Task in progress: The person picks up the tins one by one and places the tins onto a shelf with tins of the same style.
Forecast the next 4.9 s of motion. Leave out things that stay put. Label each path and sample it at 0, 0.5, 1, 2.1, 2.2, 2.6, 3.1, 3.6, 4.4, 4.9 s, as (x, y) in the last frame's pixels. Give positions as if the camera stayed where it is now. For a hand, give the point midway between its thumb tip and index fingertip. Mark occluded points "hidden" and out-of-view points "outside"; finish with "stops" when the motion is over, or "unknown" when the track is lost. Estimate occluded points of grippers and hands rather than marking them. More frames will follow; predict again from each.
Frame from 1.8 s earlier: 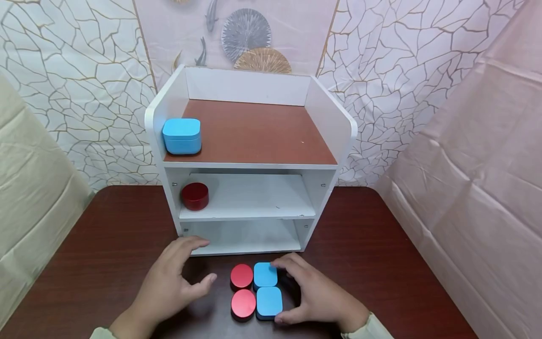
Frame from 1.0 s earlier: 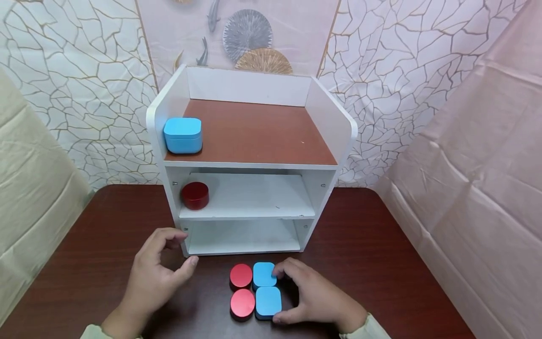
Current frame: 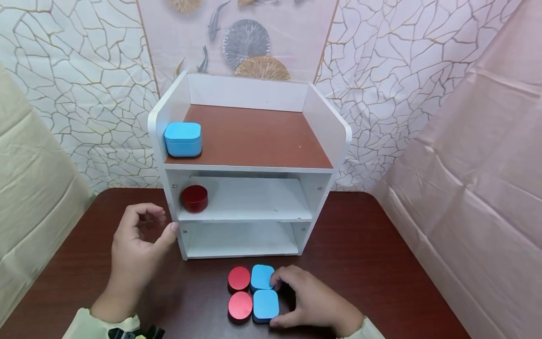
blue square tin: (266, 305) (266, 305) (266, 307) (268, 310) (268, 310) (269, 309) (271, 307) (267, 293) (265, 264) (267, 238)
left hand: (175, 217) (168, 192) (170, 187) (175, 190) stops
right hand: (275, 302) (276, 304) (275, 304) (274, 307) (275, 307) (276, 307) (279, 304) (275, 290) (274, 262) (277, 234)

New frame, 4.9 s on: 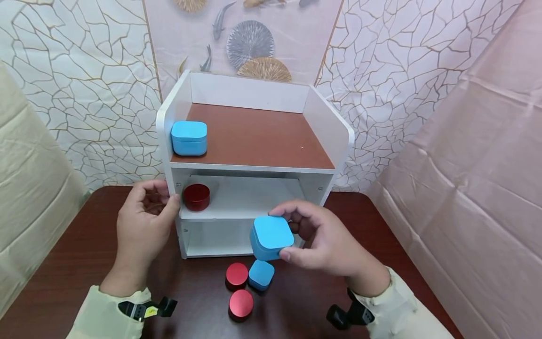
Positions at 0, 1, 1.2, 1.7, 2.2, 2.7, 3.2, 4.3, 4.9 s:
blue square tin: (272, 236) (264, 170) (261, 155) (248, 135) (241, 138) stops
right hand: (282, 233) (272, 166) (270, 150) (258, 130) (249, 134) (248, 137) (247, 137) (264, 124) (278, 141)

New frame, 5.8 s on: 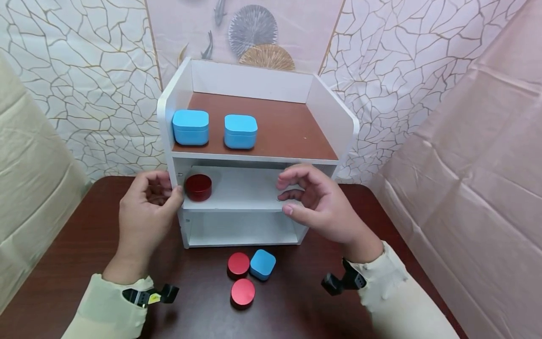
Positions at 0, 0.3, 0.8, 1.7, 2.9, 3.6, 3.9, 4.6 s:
right hand: (287, 193) (284, 210) (281, 229) (274, 248) (267, 259) stops

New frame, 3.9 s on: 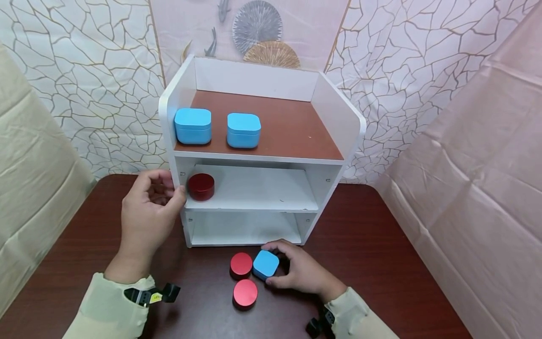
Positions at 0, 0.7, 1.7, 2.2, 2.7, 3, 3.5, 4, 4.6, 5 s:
blue square tin: (266, 265) (268, 264) (269, 263) (269, 261) (270, 259) (270, 258) (273, 255) (278, 246) (289, 234) (291, 222)
right hand: (269, 263) (271, 261) (271, 261) (272, 260) (273, 258) (273, 256) (276, 253) (281, 243) (292, 231) (295, 217)

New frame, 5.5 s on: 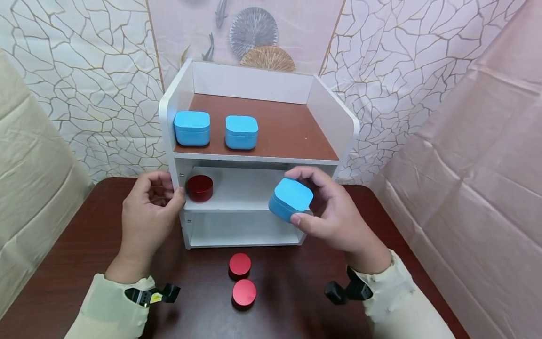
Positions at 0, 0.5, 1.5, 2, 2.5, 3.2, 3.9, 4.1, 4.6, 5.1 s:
blue square tin: (291, 200) (300, 174) (296, 133) (292, 131) stops
right hand: (295, 195) (302, 169) (300, 129) (297, 127) (295, 128) (295, 129) (294, 129) (294, 129) (293, 125) (299, 115)

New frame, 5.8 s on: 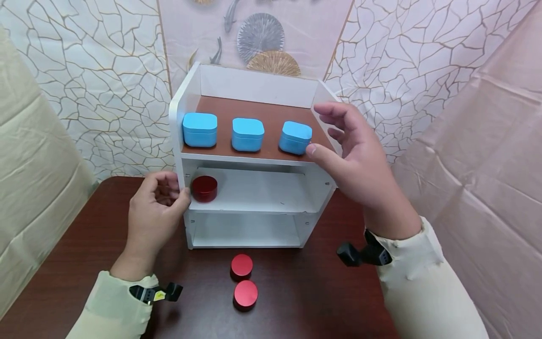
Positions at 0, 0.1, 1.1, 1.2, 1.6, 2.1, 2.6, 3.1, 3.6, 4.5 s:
right hand: (317, 128) (318, 135) (304, 192) (299, 196) (279, 213) (267, 234) (264, 265) (261, 279) (257, 287) (254, 293)

